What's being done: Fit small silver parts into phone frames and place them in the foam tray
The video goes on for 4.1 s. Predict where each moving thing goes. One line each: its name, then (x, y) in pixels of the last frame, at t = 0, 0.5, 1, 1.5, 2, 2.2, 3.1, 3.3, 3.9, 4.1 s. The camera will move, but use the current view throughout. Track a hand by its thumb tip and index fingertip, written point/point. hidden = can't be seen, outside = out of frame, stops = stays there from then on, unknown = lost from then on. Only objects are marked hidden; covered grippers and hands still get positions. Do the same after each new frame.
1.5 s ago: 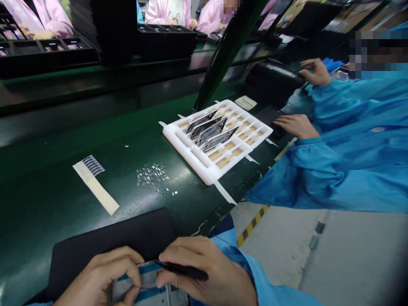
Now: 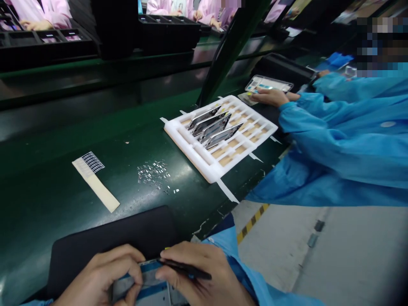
black tweezers: (185, 269) (187, 265) (185, 253) (185, 252) (189, 280) (188, 292) (190, 280) (188, 272) (174, 293) (189, 292)
right hand: (157, 279)/(157, 259) (160, 278)/(157, 258) (158, 263)/(158, 256) (158, 262)/(157, 256) (162, 293)/(158, 267) (161, 293)/(158, 268) (163, 293)/(156, 264) (161, 290)/(158, 262) (161, 287)/(151, 270) (161, 294)/(154, 267)

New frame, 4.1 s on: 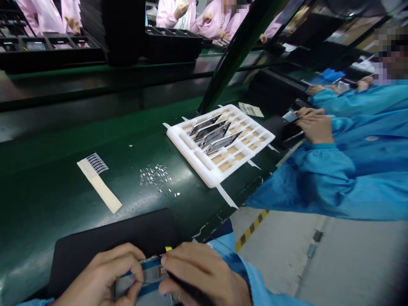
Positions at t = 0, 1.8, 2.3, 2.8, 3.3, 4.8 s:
black tweezers: (190, 291) (277, 177) (254, 203) (210, 251) (186, 279) (202, 285)
phone frame with blue strips: (150, 282) hidden hidden (153, 263) (150, 264) (160, 261)
right hand: (164, 292)/(157, 266) (260, 164)/(266, 161) (279, 195)/(289, 175) (194, 251)/(188, 235) (171, 259)/(165, 261) (185, 253)/(174, 246)

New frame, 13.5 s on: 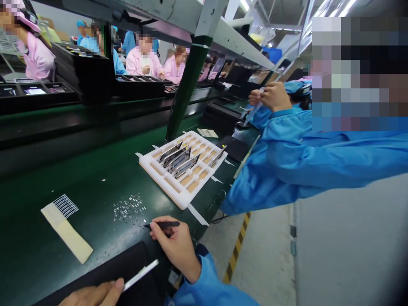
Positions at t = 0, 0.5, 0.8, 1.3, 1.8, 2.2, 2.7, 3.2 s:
black tweezers: (163, 224) (188, 238) (186, 261) (151, 272) (152, 266) (155, 269) (156, 287) (154, 288)
right hand: (149, 222)/(150, 224) (174, 239)/(171, 240) (163, 265)/(158, 268) (135, 283)/(131, 287) (135, 277)/(133, 282) (138, 276)/(134, 282) (138, 291)/(128, 285) (136, 292)/(128, 291)

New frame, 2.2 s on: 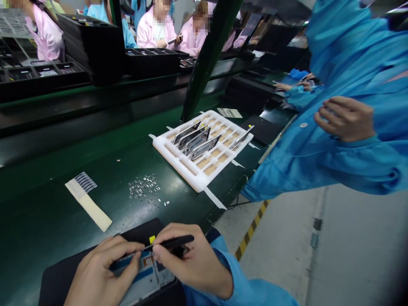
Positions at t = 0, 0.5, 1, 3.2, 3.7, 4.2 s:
black tweezers: (171, 243) (172, 259) (170, 259) (164, 261) (178, 260) (193, 258)
right hand: (155, 247)/(151, 252) (154, 260)/(145, 254) (153, 260)/(145, 258) (157, 243)/(150, 247) (157, 261)/(149, 241) (178, 242)/(166, 235)

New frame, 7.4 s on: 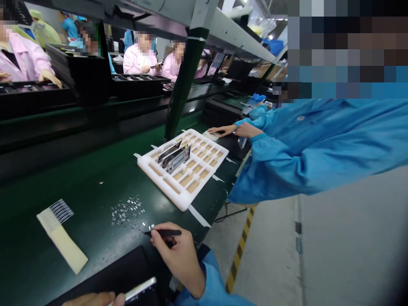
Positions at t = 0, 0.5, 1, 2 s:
black tweezers: (163, 233) (162, 230) (177, 251) (146, 273)
right hand: (153, 230)/(151, 231) (149, 228)/(150, 230) (158, 253)/(155, 255) (133, 283)/(126, 287)

